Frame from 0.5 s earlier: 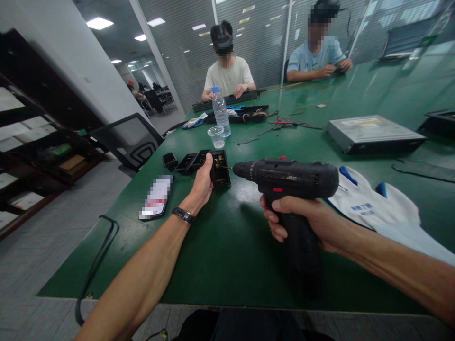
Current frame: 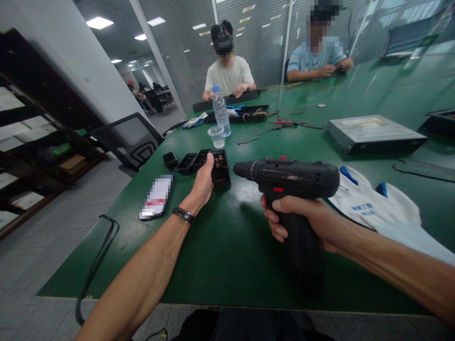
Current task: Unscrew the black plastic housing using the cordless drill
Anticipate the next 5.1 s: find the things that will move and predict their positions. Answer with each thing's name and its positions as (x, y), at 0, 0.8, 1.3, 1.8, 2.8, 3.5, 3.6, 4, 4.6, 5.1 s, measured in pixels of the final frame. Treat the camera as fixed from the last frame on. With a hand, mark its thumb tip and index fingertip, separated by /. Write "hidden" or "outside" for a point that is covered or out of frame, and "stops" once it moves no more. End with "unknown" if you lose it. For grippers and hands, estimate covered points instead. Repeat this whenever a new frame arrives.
left hand: (211, 154)/(225, 159) (211, 153)/(225, 161) (211, 153)/(225, 160) (211, 154)/(225, 161) (214, 155)/(224, 160) (208, 154)/(223, 162) (209, 154)/(223, 162) (219, 156)/(222, 163) (228, 178)/(222, 166) (232, 171)/(221, 164)

